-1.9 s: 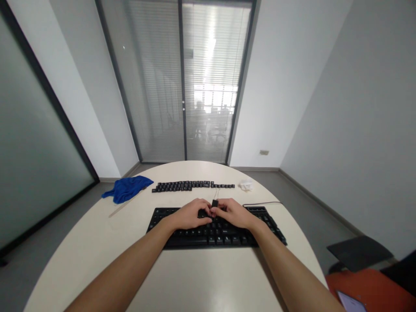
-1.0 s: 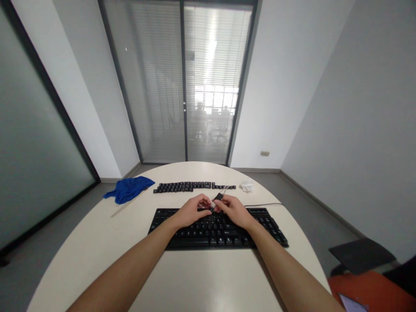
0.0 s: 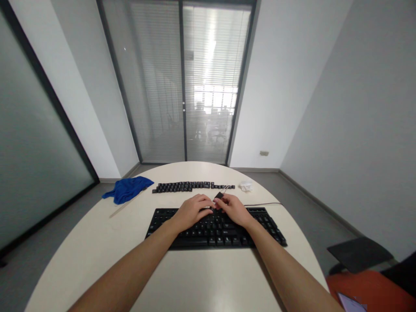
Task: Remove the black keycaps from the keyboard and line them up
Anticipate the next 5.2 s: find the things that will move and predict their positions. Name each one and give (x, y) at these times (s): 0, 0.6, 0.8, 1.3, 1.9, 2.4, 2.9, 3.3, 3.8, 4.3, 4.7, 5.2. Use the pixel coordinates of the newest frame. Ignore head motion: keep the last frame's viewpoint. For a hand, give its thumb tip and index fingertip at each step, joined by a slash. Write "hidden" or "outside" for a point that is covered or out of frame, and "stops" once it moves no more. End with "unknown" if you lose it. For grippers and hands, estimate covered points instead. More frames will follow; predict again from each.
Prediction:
black keyboard: (215, 229) (215, 229) (215, 229) (215, 229) (215, 229) (215, 229) (215, 229) (214, 229) (207, 227) stops
wire keycap puller with black handle: (219, 197) (220, 198) (219, 198) (219, 198) (219, 198) (219, 199) (219, 198) (225, 194) (216, 200) (212, 207) (213, 204) (217, 199)
black keycap: (211, 208) (202, 173) (200, 176) (195, 188) stops
left hand: (213, 212)/(216, 210) (202, 174)/(204, 171) (201, 178)/(202, 175) (197, 190)/(199, 187) (195, 191)/(196, 189) (195, 191)/(196, 187) (207, 196)/(206, 197) (215, 246)/(217, 211) (205, 244)/(208, 211) (206, 227)/(204, 210) (209, 224)/(209, 216) (209, 215)/(209, 212)
right hand: (215, 199)/(215, 205) (216, 201)/(218, 210) (215, 201)/(217, 210) (214, 201)/(216, 210) (214, 202)/(216, 210) (215, 202)/(217, 211) (215, 202)/(217, 210) (221, 196)/(219, 195) (213, 203)/(211, 207) (208, 211)/(209, 215) (210, 207)/(211, 216) (213, 200)/(210, 207)

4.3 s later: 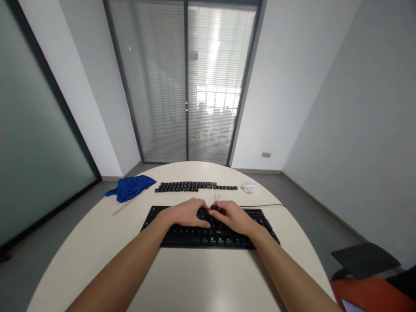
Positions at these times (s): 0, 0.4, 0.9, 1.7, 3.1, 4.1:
wire keycap puller with black handle: (214, 207) (216, 205) (220, 200) stops
black keycap: hidden hidden (213, 209) (215, 209) (200, 189) (200, 189)
left hand: (209, 227)/(207, 211) (212, 224)/(212, 216) (212, 215)/(212, 212) (213, 213)/(219, 212) (201, 191)/(201, 187) (200, 191)/(201, 187)
right hand: (211, 212)/(212, 216) (213, 207)/(213, 216) (216, 201)/(213, 208) (217, 199)/(216, 199) stops

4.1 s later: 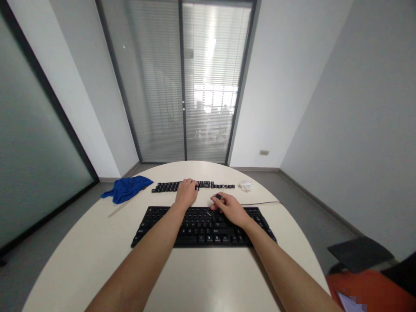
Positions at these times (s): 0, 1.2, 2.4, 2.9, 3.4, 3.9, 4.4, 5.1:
wire keycap puller with black handle: (218, 197) (220, 199) (216, 206) (218, 203) (217, 202) (220, 199) stops
black keycap: hidden hidden hidden hidden (212, 211) (212, 210) (213, 209) (205, 178)
left hand: (197, 190)/(198, 186) (208, 200)/(209, 198) (213, 225)/(212, 217) (214, 222)/(212, 218) (212, 217)/(212, 212) (211, 217)/(214, 212) (213, 216)/(215, 213) (206, 181)/(207, 178)
right hand: (212, 198)/(211, 201) (216, 197)/(218, 205) (212, 210)/(214, 215) (216, 204)/(218, 212) (216, 202)/(215, 208) (215, 200)/(217, 207) stops

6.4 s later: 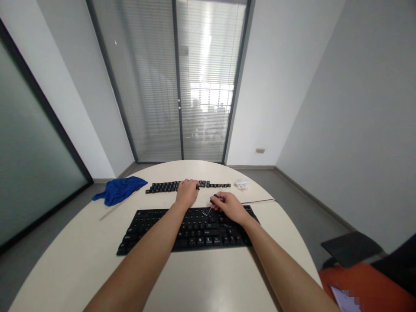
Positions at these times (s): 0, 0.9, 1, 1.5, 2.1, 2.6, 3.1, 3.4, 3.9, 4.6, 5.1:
black keycap: (198, 187) (198, 188) (198, 188) (198, 189) (197, 190) (197, 190) (200, 192) (201, 193) (204, 195) (199, 191) (197, 190)
left hand: (197, 190)/(199, 187) (198, 188)/(199, 186) (198, 187)/(199, 186) (199, 191)/(201, 187) (198, 191)/(198, 186) (199, 192)/(200, 187) (201, 194)/(203, 194) (202, 195)/(204, 192) (204, 196)/(207, 190) (198, 193)/(201, 191) (196, 191)/(199, 188)

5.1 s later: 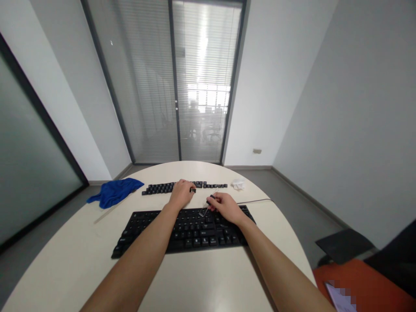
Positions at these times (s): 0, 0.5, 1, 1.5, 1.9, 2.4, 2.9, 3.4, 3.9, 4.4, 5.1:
left hand: (193, 192)/(196, 189) (190, 192)/(190, 187) (189, 192)/(194, 188) (190, 188)/(194, 184) (189, 188)/(193, 185) (188, 192)/(192, 188) (188, 191)/(192, 187) (190, 192)/(193, 187) (192, 191)/(195, 190) (197, 184)/(199, 182) (200, 218)/(205, 205)
right hand: (207, 199)/(210, 205) (207, 198)/(209, 205) (207, 198)/(209, 205) (207, 198)/(209, 205) (208, 198)/(210, 205) (208, 198)/(209, 205) (208, 198)/(209, 204) (208, 198)/(209, 204) (208, 198)/(209, 204) (212, 196)/(213, 200) (206, 208)/(205, 211)

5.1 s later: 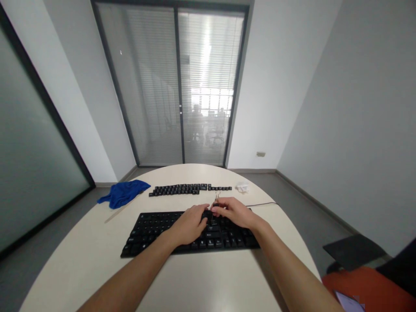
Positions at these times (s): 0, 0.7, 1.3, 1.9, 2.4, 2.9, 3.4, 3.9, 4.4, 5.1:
left hand: (206, 219)/(211, 207) (200, 219)/(208, 211) (201, 219)/(208, 213) (204, 220)/(211, 215) (204, 220)/(211, 216) (208, 224)/(213, 217) (204, 213)/(206, 212) (205, 215)/(208, 213) (205, 218)/(208, 214) (204, 212)/(204, 209)
right hand: (213, 209)/(211, 213) (208, 213)/(209, 218) (211, 214)/(208, 217) (213, 213)/(211, 215) (213, 217)/(211, 219) (214, 210)/(210, 212) (213, 208)/(211, 209) stops

